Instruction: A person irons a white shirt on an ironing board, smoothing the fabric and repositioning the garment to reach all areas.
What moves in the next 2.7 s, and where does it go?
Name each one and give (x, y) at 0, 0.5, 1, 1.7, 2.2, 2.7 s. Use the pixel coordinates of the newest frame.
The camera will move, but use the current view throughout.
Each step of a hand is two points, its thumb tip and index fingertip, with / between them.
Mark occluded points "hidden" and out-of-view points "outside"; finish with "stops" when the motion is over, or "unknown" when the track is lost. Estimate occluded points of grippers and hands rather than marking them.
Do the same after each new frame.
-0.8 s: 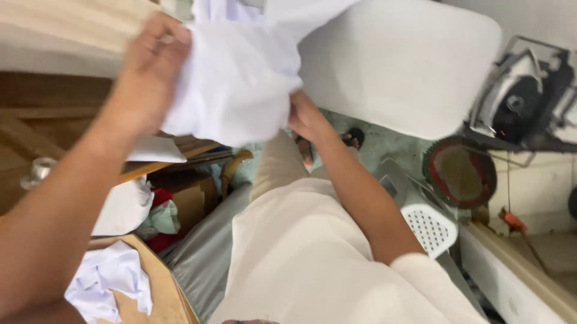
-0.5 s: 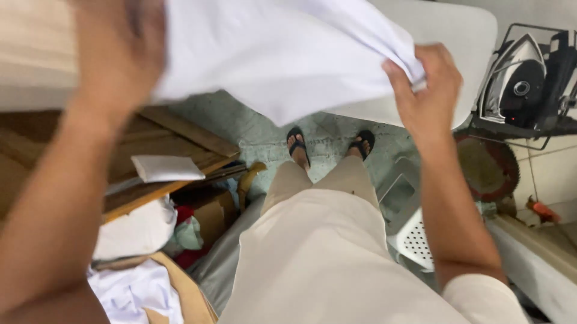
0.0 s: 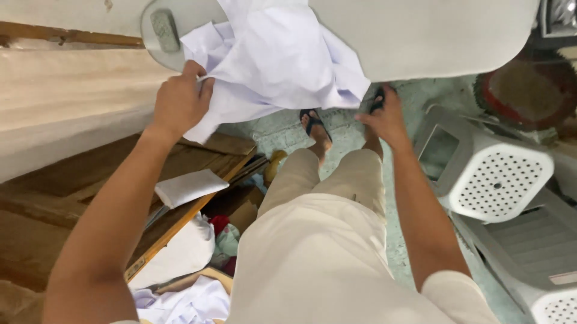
white shirt: (275, 59) (265, 96) (297, 64) (281, 51) (289, 61) (285, 54)
black and silver clothes iron: (561, 16) (561, 16) (561, 16) (561, 16) (561, 16) (573, 32)
left hand: (211, 83)/(200, 78) (148, 19)/(144, 29) (207, 51)/(202, 49) (346, 41)/(329, 7) (353, 46)/(333, 16) (342, 69)/(334, 31)
right hand: (350, 117)/(376, 86) (440, 147)/(388, 110) (400, 109)/(414, 112) (411, 91)/(438, 57) outside outside

